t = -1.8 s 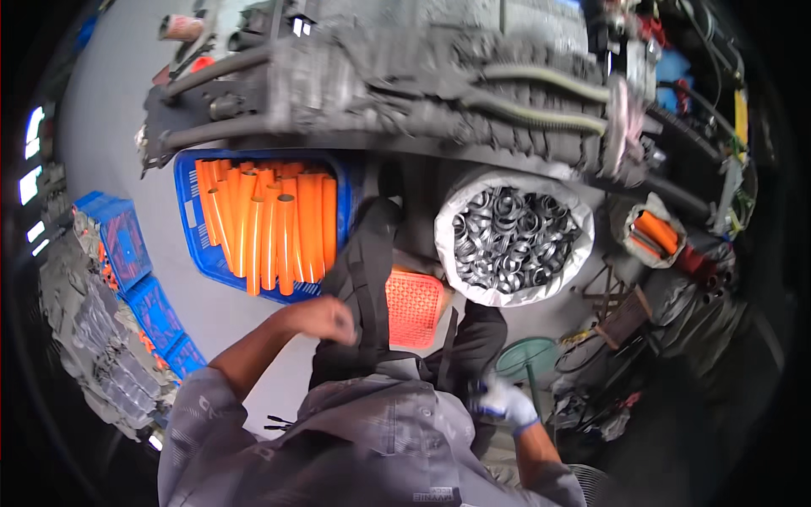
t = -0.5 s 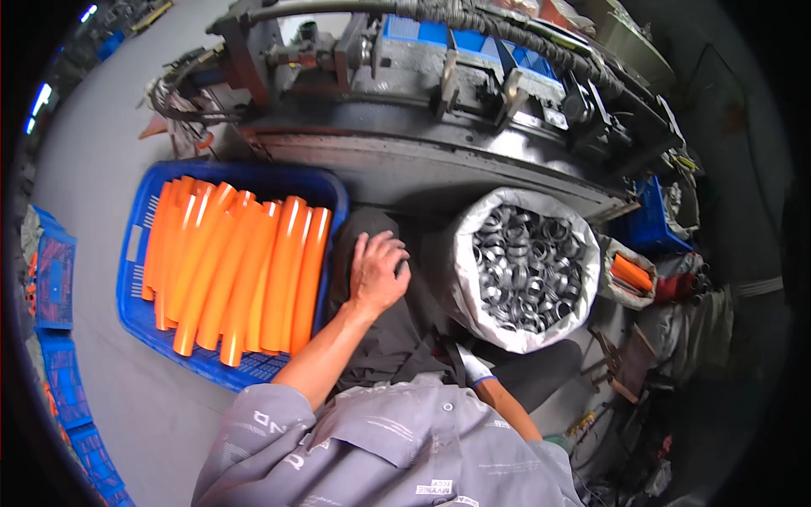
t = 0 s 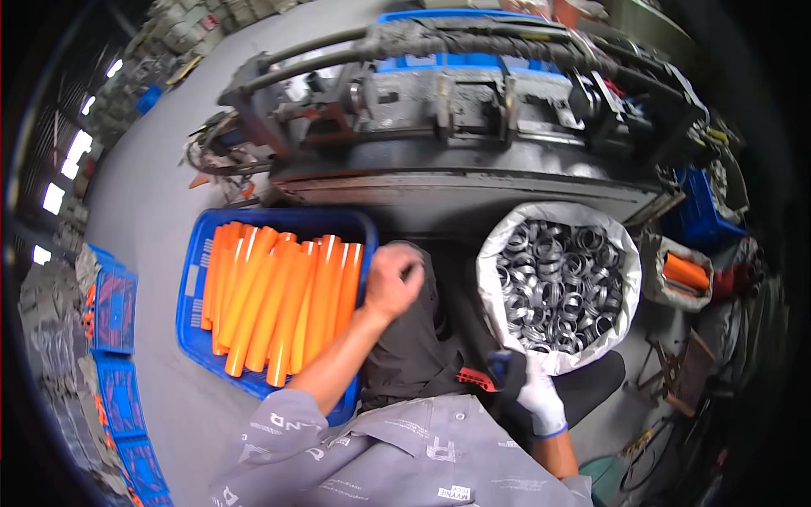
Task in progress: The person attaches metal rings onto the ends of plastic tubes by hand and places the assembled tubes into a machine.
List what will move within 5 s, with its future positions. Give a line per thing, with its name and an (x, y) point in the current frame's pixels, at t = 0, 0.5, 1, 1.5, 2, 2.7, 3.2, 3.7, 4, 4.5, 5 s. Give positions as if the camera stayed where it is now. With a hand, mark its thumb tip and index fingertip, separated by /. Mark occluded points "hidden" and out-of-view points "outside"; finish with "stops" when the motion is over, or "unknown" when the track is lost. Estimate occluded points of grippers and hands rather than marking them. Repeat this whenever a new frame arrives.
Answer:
white sack of metal rings: (559, 286) (559, 286) (559, 286) (559, 286) (559, 286) (531, 282) (552, 282) stops
orange plastic tube: hidden hidden hidden hidden hidden hidden hidden hidden (294, 309) (302, 282) (336, 308)
left hand: (418, 266)/(418, 262) (437, 288)/(433, 279) unknown
right hand: (500, 374)/(494, 363) (534, 315)/(567, 288) (523, 314)/(555, 288) (535, 316)/(569, 290) (533, 307)/(562, 287) (610, 319)/(611, 316) (522, 294)/(546, 261) (525, 302)/(534, 275) (524, 295)/(534, 267) (540, 287)/(552, 269) (555, 284)/(568, 258)

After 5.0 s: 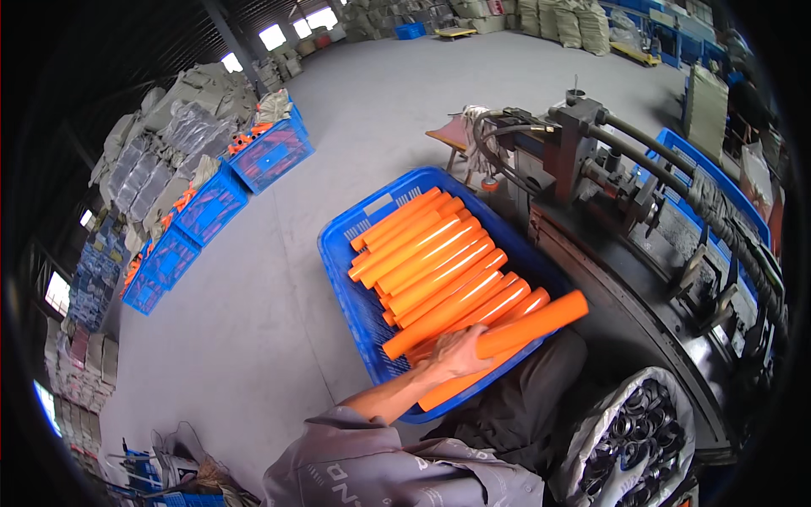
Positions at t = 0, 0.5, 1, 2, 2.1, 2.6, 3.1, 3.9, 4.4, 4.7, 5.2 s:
orange plastic tube: (501, 338) (580, 391) (571, 412) (589, 379) (589, 394) (581, 399) (582, 391) (711, 292) (716, 285) (682, 364) (704, 325)
threaded metal ring: hidden (620, 466) (633, 468) (584, 250) (572, 284) (547, 310) (543, 299) (645, 211) (653, 197) (657, 266) (643, 229)
threaded metal ring: hidden hidden hidden (616, 474) (620, 472) (617, 473) (620, 465) (758, 376) (758, 372) (713, 470) (746, 414)
left hand: (491, 359)/(481, 330) (561, 405)/(584, 377) (549, 409)/(584, 397) (593, 383)/(599, 363) (590, 385)/(597, 373) (582, 381)/(583, 380) (579, 372)/(584, 370) (710, 278)/(709, 278) (717, 269)/(714, 269) (675, 332)/(686, 336) (699, 304)/(702, 303)
right hand: (624, 456)/(649, 446) (628, 477)/(632, 451) (629, 469)/(631, 446) (609, 472)/(624, 467) (618, 473)/(627, 464) (614, 484)/(627, 457) (613, 473)/(623, 452) (581, 457)/(603, 455) stops

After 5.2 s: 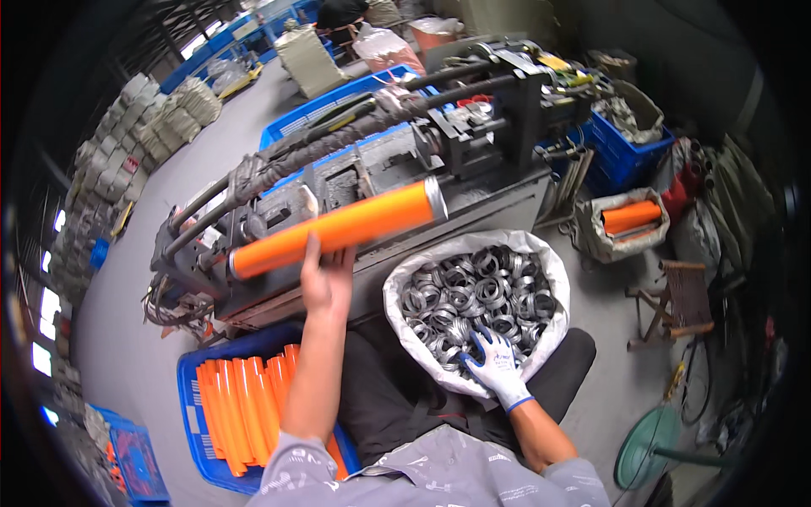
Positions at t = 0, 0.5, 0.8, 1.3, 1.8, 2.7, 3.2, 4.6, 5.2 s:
orange plastic tube: (335, 231) (332, 187) stops
orange plastic tube: hidden hidden hidden hidden hidden (359, 404) (353, 410) (351, 403) (282, 388)
threaded metal ring: (233, 265) (254, 224) stops
threaded metal ring: (436, 199) (413, 151) (407, 149) stops
threaded metal ring: hidden hidden hidden (468, 351) (465, 351) (432, 365) (409, 383) (400, 369) (198, 336)
left hand: (308, 234)/(320, 222) (332, 172)/(337, 179) (327, 177)/(334, 181) (327, 289)/(322, 280) (314, 409)/(288, 409) (380, 415)/(379, 375) (380, 419)/(382, 381) (374, 410)/(373, 373) (298, 388)/(288, 358)
right hand: (463, 357)/(474, 332) (465, 354)/(474, 332) (465, 353)/(474, 330) (468, 348)/(476, 338) (477, 348)/(481, 331) (475, 340)/(458, 320) (440, 384)/(443, 335) (416, 359)/(426, 326) (467, 355)/(482, 335)

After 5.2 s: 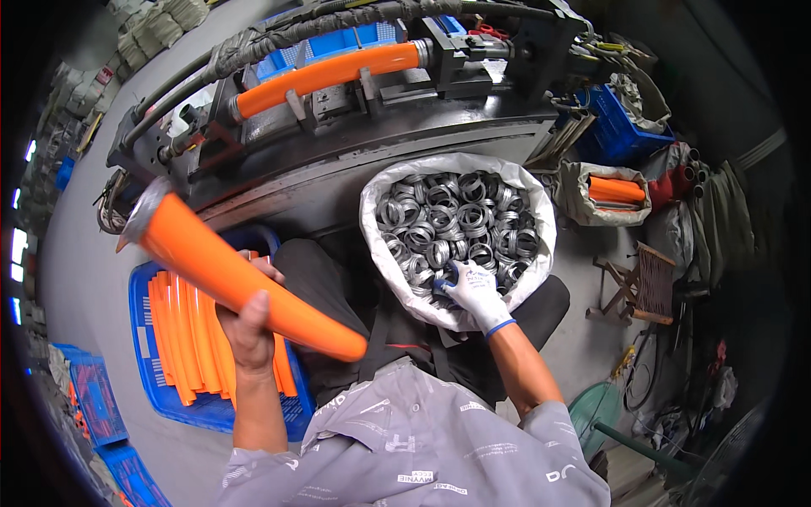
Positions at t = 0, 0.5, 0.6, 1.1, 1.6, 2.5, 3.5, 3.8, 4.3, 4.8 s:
orange plastic tube: (247, 289) (325, 287) (323, 288) (324, 298) (326, 279) (330, 75) stops
threaded metal ring: (147, 212) (216, 300) (211, 300) (199, 299) (226, 288) (230, 111) stops
threaded metal ring: (447, 279) (457, 295) (458, 292) (446, 292) (442, 271) (433, 52) (421, 51) stops
threaded metal ring: hidden hidden hidden hidden hidden (451, 278) (444, 281) (462, 270) (467, 266) (488, 260)
left hand: (262, 293)/(253, 256) (279, 288)/(293, 277) (274, 289)/(290, 278) (271, 296)/(281, 282) (268, 280)/(288, 265) (316, 65)/(322, 76) (264, 253)/(259, 249) (370, 285)/(365, 273) (378, 298)/(378, 295) (238, 325)/(217, 326)
right hand: (440, 283)/(458, 265) (443, 317)/(455, 281) (441, 316)/(454, 278) (451, 311)/(440, 266) (461, 266)/(447, 235) (439, 282)/(452, 265) (431, 292)/(450, 266) (449, 279)/(461, 257) (454, 276)/(464, 254) (482, 266)/(486, 251)

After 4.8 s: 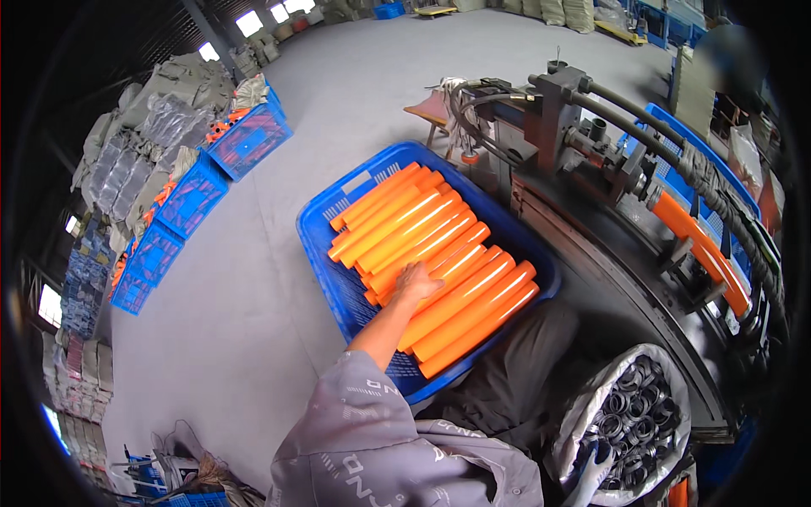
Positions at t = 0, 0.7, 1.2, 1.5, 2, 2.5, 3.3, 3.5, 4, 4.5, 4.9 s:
orange plastic tube: (431, 284) (547, 301) (569, 386) (558, 390) (558, 393) (555, 389) (571, 382) (574, 386) (569, 363) (568, 371) (577, 352)
threaded metal ring: (601, 450) (617, 450) (611, 457) (613, 457) (609, 451) (611, 450) (536, 261) (526, 294) (497, 275) (504, 267) (519, 249)
threaded metal ring: hidden hidden hidden hidden hidden hidden (622, 449) (612, 454) (610, 440) (608, 444) (619, 431)
left hand: (443, 281)/(426, 259) (526, 321)/(553, 282) (552, 391)/(594, 379) (541, 396)/(582, 387) (544, 399)/(584, 387) (545, 399)/(585, 390) (569, 346)/(573, 347) (569, 357)/(572, 360) (558, 336)/(563, 333) (562, 354)/(564, 345) (569, 326)/(574, 320)
right hand: (594, 449)/(606, 443) (610, 453)/(605, 446) (586, 459)/(608, 445) (597, 465)/(619, 436) (603, 447)/(608, 436) (604, 439)/(628, 424) (628, 447)/(630, 441) (625, 446)/(627, 439) (592, 451)/(627, 429) (613, 452)/(619, 429) (625, 455)/(639, 423)

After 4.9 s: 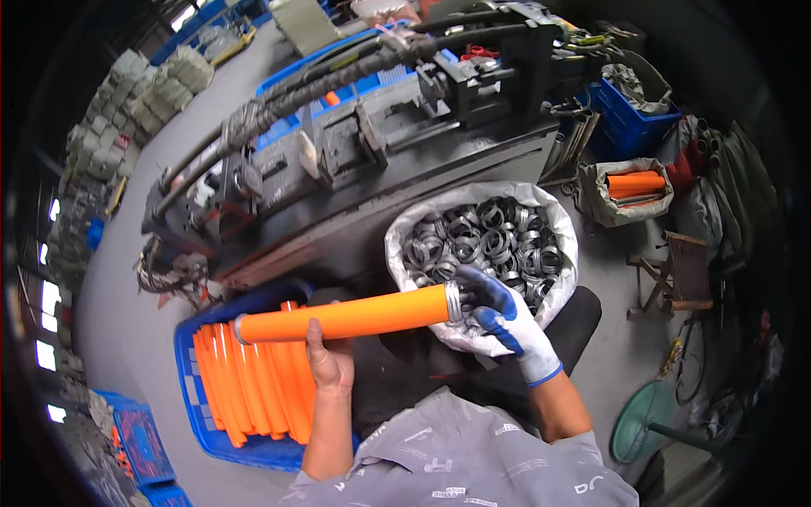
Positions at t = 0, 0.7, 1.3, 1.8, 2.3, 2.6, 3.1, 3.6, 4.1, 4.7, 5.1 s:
orange plastic tube: (345, 319) (314, 130) (333, 136) (340, 136) stops
orange plastic tube: hidden hidden hidden hidden hidden hidden hidden (285, 375) (315, 321) (353, 327) (383, 331)
threaded metal ring: (241, 330) (235, 196) (245, 175) (254, 183) (257, 180) stops
threaded metal ring: (452, 302) (435, 165) (425, 103) (428, 96) (432, 99) (422, 97) stops
left hand: (313, 321)/(322, 307) (303, 120)/(311, 121) (329, 137)/(332, 143) (335, 130)/(341, 135) (336, 122)/(352, 139) (370, 172)/(371, 175) (329, 377)/(285, 370) (305, 375)/(271, 374) (323, 335)/(302, 301) unknown
right hand: (478, 307)/(466, 270) (478, 312)/(492, 288) (481, 312)/(494, 286) (487, 312)/(498, 285) (489, 314)/(502, 286) (501, 309)/(506, 285) (532, 254)/(539, 219) (539, 267)/(548, 244) (556, 279)/(550, 275) (531, 262)/(540, 245) (498, 265)/(497, 245)

